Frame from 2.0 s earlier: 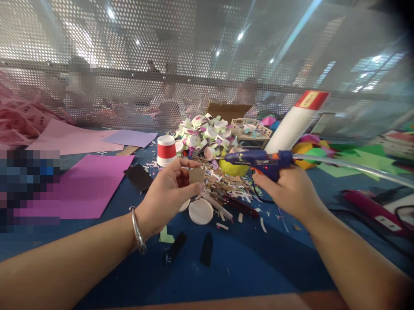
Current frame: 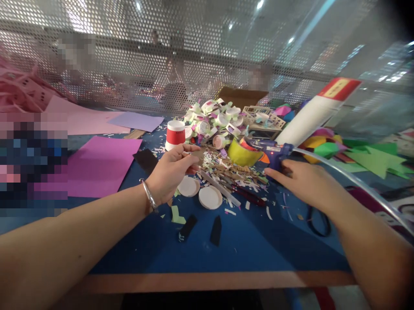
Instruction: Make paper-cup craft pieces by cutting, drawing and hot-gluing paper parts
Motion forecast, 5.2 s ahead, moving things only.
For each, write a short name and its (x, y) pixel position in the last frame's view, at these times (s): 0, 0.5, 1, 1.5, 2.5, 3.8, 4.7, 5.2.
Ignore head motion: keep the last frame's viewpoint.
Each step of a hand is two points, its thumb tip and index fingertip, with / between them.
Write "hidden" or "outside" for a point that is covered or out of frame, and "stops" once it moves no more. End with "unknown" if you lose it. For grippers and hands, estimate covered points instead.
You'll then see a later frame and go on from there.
small brown cardboard piece: (197, 157) (198, 158) (200, 160) (204, 162) (203, 161) (201, 161) (208, 170) (209, 171)
pointed black paper strip: (188, 227) (188, 227) (187, 236) (187, 234) (188, 217) (187, 205) (216, 170) (216, 170)
left hand: (202, 157)/(202, 152) (201, 158)/(201, 152) (203, 157)/(201, 154) (206, 162)/(204, 153) (204, 161)/(202, 154) (203, 162)/(200, 152) (214, 177)/(213, 168) (216, 175)/(213, 173)
right hand: (267, 170)/(283, 179) (214, 219)/(208, 217) (195, 229)/(193, 231) (199, 229)/(188, 228) (198, 224)/(188, 219) (189, 212)/(186, 202) (219, 161)/(225, 161) (218, 161)/(224, 161)

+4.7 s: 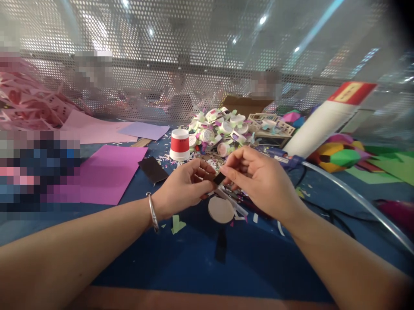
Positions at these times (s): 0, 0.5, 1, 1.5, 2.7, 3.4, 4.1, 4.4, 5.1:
blue hot glue gun: (286, 160) (286, 160) (286, 160) (286, 160) (286, 160) (286, 160) (287, 163) (287, 164) (281, 186)
small brown cardboard piece: (210, 178) (211, 179) (210, 171) (211, 172) (212, 172) (203, 164) (208, 167) stops
pointed black paper strip: (219, 178) (218, 179) (222, 169) (222, 172) hidden (187, 164) (196, 158) stops
left hand: (216, 186)/(216, 176) (218, 184)/(215, 182) (217, 178)/(215, 168) (217, 184)/(216, 169) (218, 172)/(219, 170) (208, 167)/(205, 162) (210, 167)/(210, 169) (211, 168)/(213, 167) (207, 169)/(209, 170)
right hand: (221, 169)/(227, 169) (220, 169)/(226, 169) (215, 173)/(220, 163) (215, 176)/(217, 165) (213, 179)/(215, 171) (256, 172)/(259, 172) (279, 173)/(289, 171) (269, 168)/(272, 164) (257, 193)/(256, 201)

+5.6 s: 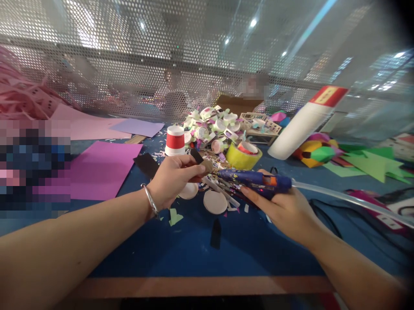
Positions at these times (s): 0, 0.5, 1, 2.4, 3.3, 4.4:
blue hot glue gun: (260, 181) (259, 181) (260, 181) (294, 152) (271, 150) (272, 153)
left hand: (208, 167)/(210, 167) (209, 168)/(211, 168) (211, 168)/(211, 169) (208, 166)/(202, 173) (203, 169)/(205, 168) (208, 170)/(206, 170)
right hand: (243, 188)/(242, 196) (244, 188)/(238, 189) (246, 188)/(239, 187) (275, 160)/(293, 176) (267, 154)/(274, 158) (218, 238)/(213, 226)

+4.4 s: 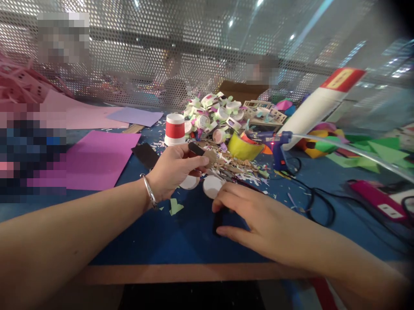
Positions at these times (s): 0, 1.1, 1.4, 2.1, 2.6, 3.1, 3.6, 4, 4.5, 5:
small brown cardboard piece: (209, 158) (209, 157) (208, 155) (214, 153) (217, 156) (216, 155) (216, 157) (218, 157) (221, 161) (223, 163)
pointed black paper strip: (197, 150) (195, 147) (194, 146) (198, 152) (201, 152) (200, 152) (199, 154) (202, 154) (205, 158) (208, 160)
pointed black paper strip: (217, 221) (223, 222) (229, 218) (222, 160) (224, 163) (227, 161) (222, 167) (224, 167) (226, 169) (228, 172)
left hand: (211, 158)/(209, 158) (210, 157)/(207, 156) (209, 155)/(207, 155) (222, 156)/(213, 156) (223, 158)/(218, 159) (222, 157)/(214, 159) (222, 158)/(215, 161) (225, 159)/(216, 161) (231, 164)/(222, 165) (235, 164)/(224, 167)
right hand: (220, 227)/(215, 215) (218, 229)/(216, 215) (222, 225)/(226, 225) (224, 158)/(231, 162) (227, 160)/(234, 165) (233, 155)/(240, 164) (225, 167)/(230, 169) (222, 171)/(231, 169) (224, 172)/(230, 170) (226, 176)/(232, 174)

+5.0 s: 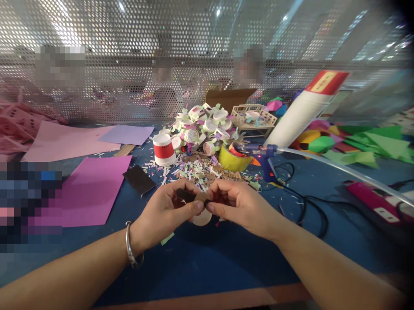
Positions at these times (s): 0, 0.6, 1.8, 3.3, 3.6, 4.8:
small brown cardboard piece: (201, 198) (200, 194) (201, 199) (196, 198) (195, 199) (182, 179)
pointed black paper strip: (186, 195) (184, 189) (185, 195) (181, 200) (178, 198) (169, 181)
pointed black paper strip: (208, 203) (207, 199) (208, 199) (207, 198) (212, 202) (193, 177)
white paper cup base disc: hidden hidden (186, 201) (194, 209) (194, 204) (180, 180)
left hand: (209, 203)/(202, 202) (207, 200)/(201, 191) (184, 218)/(203, 189) (196, 226)/(206, 198) (193, 220)/(204, 192) (186, 188)/(187, 168)
right hand: (204, 211)/(212, 206) (204, 203)/(211, 202) (206, 199)/(211, 203) (209, 200)/(209, 198) (212, 205)/(202, 203) (206, 229)/(204, 234)

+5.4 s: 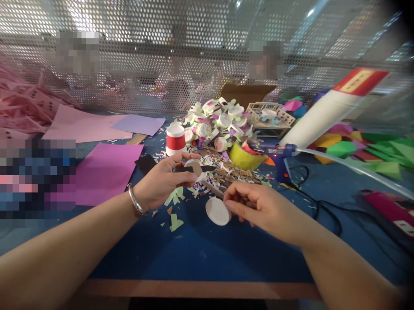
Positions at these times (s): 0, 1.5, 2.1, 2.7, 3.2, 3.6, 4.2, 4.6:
pointed black paper strip: (184, 170) (195, 192) (196, 192) (198, 185) (198, 187) (199, 189) (200, 191) (202, 191)
white paper cup base disc: (193, 171) (203, 190) (205, 192) (205, 194) (203, 194) (204, 196) stops
white paper cup base disc: (218, 211) (210, 186) (213, 187) (213, 186) (211, 186) (211, 187) (212, 189) (211, 190)
left hand: (202, 176)/(201, 158) (214, 205)/(212, 180) (216, 208)/(214, 182) (225, 204)/(217, 187) (223, 202)/(221, 182) (221, 204)/(224, 185) (220, 210)/(224, 188) (223, 208)/(224, 184)
right hand: (225, 203)/(228, 209) (212, 196)/(207, 178) (214, 198)/(210, 181) (210, 196)/(211, 181) (213, 195)/(213, 189) (213, 195)/(214, 190) (214, 197)/(214, 193) (216, 198)/(215, 196)

